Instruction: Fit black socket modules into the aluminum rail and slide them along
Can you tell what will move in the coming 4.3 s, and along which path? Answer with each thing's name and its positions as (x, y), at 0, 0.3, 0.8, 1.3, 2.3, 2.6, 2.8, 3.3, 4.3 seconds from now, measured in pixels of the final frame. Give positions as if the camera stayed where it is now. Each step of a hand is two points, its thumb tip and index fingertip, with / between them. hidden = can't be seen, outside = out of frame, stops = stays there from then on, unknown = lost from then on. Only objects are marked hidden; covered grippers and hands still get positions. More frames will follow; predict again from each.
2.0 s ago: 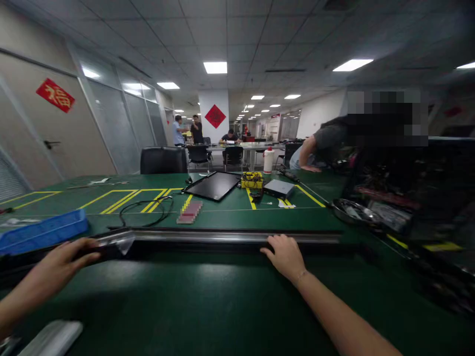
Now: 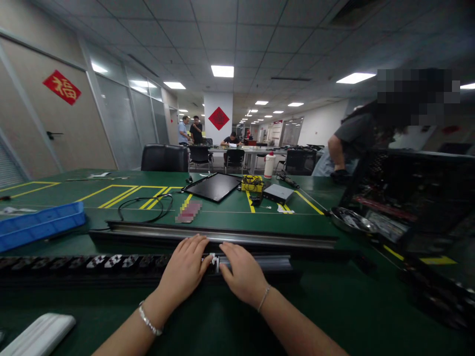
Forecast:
long black aluminum rail with socket modules: (145, 269) (146, 269) (142, 272) (160, 270) (157, 271) (159, 270) stops
left hand: (211, 257)/(210, 243) (208, 260)/(208, 263) (205, 263)/(206, 267) (204, 272)/(213, 263) (212, 283)/(214, 265) (214, 283)/(214, 265) (214, 282)/(214, 265) stops
right hand: (222, 266)/(219, 247) (207, 267)/(206, 255) (212, 269)/(210, 266) (211, 272)/(209, 259) (216, 273)/(211, 259) (218, 271)/(214, 260) (219, 272)/(214, 261) stops

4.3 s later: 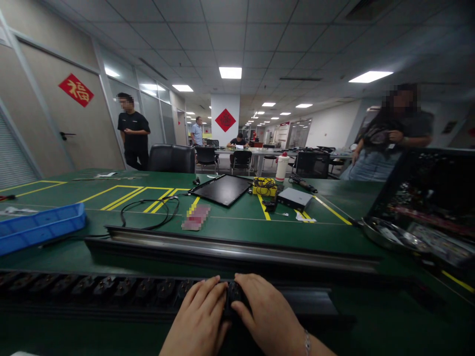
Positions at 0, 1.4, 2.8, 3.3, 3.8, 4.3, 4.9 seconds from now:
black socket module: (235, 293) (242, 294) (244, 294) (248, 294) (251, 294) (252, 294) (254, 293)
left hand: (226, 312)/(230, 293) (224, 313)/(234, 290) (217, 314)/(233, 289) (215, 315)/(235, 290) (218, 315)/(239, 292) (226, 315)/(239, 292) (230, 319)/(239, 295)
right hand: (240, 302)/(232, 283) (239, 305)/(234, 282) (244, 305)/(235, 286) (247, 304)/(238, 286) (250, 304)/(241, 284) (252, 305)/(241, 283) (255, 307)/(243, 285)

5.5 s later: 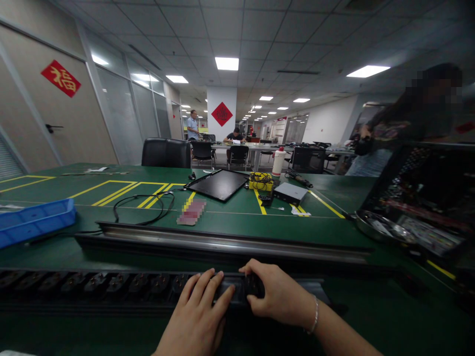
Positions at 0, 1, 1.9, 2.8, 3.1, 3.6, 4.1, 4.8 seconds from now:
long black aluminum rail with socket modules: (159, 292) (157, 292) (158, 290) (169, 283) (174, 280) (177, 280) stops
black socket module: (253, 286) (256, 286) (257, 284) (268, 281) (271, 277) stops
left hand: (228, 313)/(234, 288) (224, 308)/(234, 287) (226, 312)/(234, 291) (237, 306)/(244, 287) (240, 300)/(248, 282) (239, 301)/(243, 272) (235, 297)/(242, 275) (236, 299)/(242, 276)
right hand: (253, 299)/(241, 278) (255, 298)/(247, 278) (255, 294)/(249, 277) (267, 288)/(259, 270) (270, 283)/(262, 267) (267, 279)/(264, 268) (267, 279)/(265, 272) (270, 278)/(267, 271)

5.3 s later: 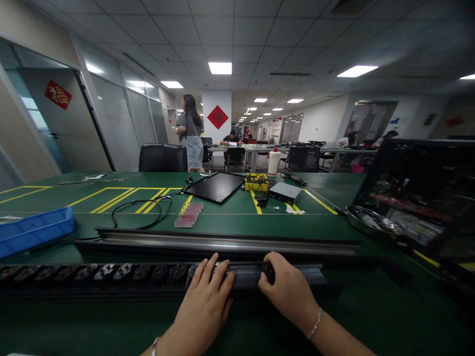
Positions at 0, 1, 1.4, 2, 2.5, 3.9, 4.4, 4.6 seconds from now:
left hand: (230, 293)/(236, 274) (229, 288)/(237, 269) (221, 287)/(236, 269) stops
right hand: (267, 273)/(264, 268) (267, 267)/(265, 262) (268, 267)/(266, 262) (267, 265)/(267, 261) (271, 265)/(271, 259) (272, 263)/(274, 260) stops

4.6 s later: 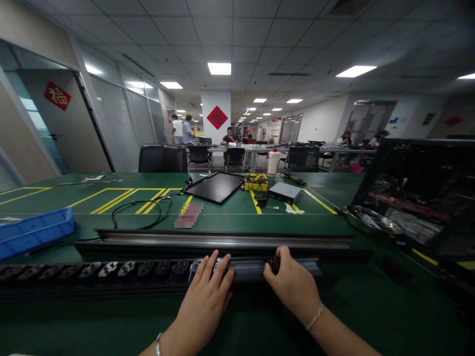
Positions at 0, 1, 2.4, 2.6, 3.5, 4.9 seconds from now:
black socket module: (274, 265) (277, 266) (284, 266) (284, 266) (286, 265) (290, 266)
right hand: (271, 263)/(276, 260) (274, 263)/(281, 263) (279, 264)/(283, 265) (280, 264)/(283, 265) (282, 264)/(287, 266) (286, 264)/(292, 264)

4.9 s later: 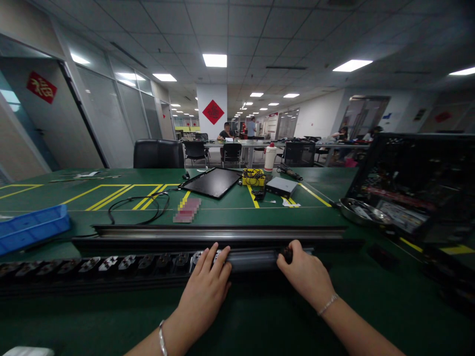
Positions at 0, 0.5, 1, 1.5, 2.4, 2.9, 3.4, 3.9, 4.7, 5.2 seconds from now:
black socket module: (287, 255) (288, 255) (289, 255) (290, 254) (291, 254) (293, 254) (294, 254) (295, 253) stops
right hand: (283, 254)/(289, 254) (286, 254)/(290, 255) (285, 254)/(289, 255) (287, 254)/(291, 256) (286, 255)/(291, 256) (289, 254)/(293, 255) (289, 253)/(294, 255) (291, 253)/(296, 252) (293, 252)/(296, 251) (295, 253)/(299, 254)

